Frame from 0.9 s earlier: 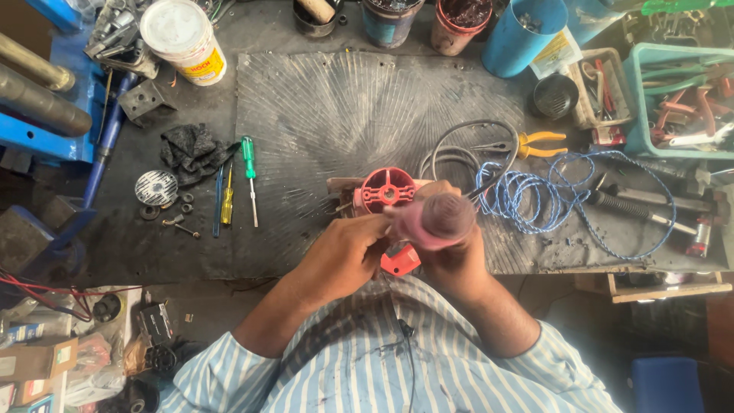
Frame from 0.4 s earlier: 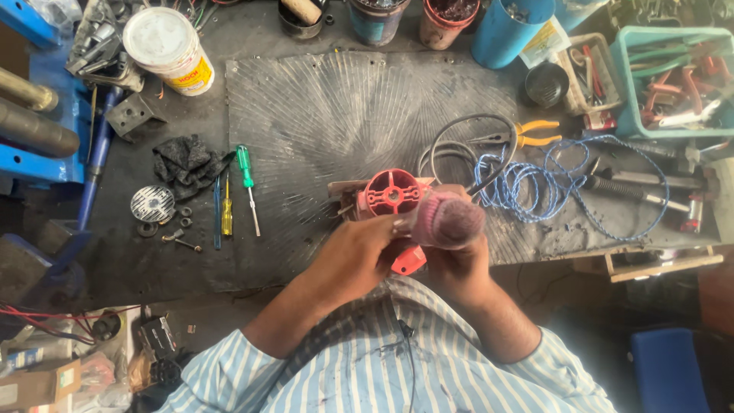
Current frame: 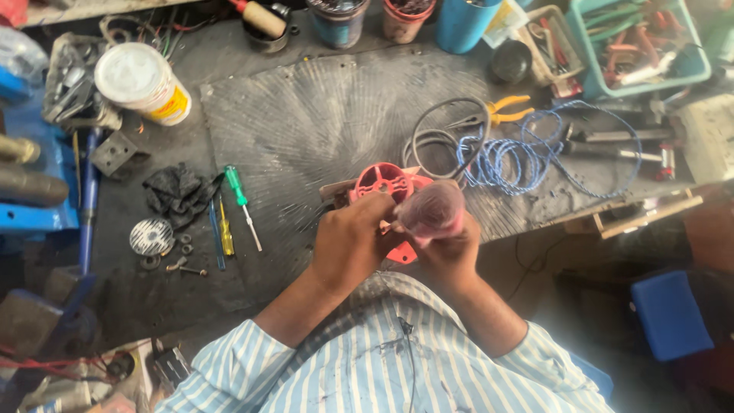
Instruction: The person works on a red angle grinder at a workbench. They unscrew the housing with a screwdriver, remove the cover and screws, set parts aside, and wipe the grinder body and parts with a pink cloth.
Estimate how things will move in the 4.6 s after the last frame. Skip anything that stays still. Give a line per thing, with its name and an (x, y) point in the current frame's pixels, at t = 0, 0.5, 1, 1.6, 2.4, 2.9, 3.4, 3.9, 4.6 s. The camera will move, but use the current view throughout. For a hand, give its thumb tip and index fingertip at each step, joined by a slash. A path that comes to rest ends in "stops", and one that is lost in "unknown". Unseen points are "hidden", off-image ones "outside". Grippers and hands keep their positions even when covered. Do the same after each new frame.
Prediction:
pink-handled screwdriver: (430, 213) (412, 203) (309, 197) (304, 255) (125, 182) (297, 129) (314, 128) (351, 146) (330, 144)
red angle grinder body: (382, 195) (382, 195) (386, 206) (357, 209) stops
left hand: (410, 230)/(395, 213) (405, 231)/(390, 214) (326, 235)/(328, 222) (291, 298)/(292, 282) (149, 235)/(158, 229) (301, 175)/(296, 158) (317, 176)/(313, 160) (331, 184)/(328, 167) (327, 182)/(324, 164)
right hand: (399, 225)/(405, 210) (399, 227)/(399, 210) (384, 240)/(392, 231) (326, 281)/(325, 271) (355, 233)/(364, 215) (350, 235)/(384, 184) (352, 237)/(384, 185) stops

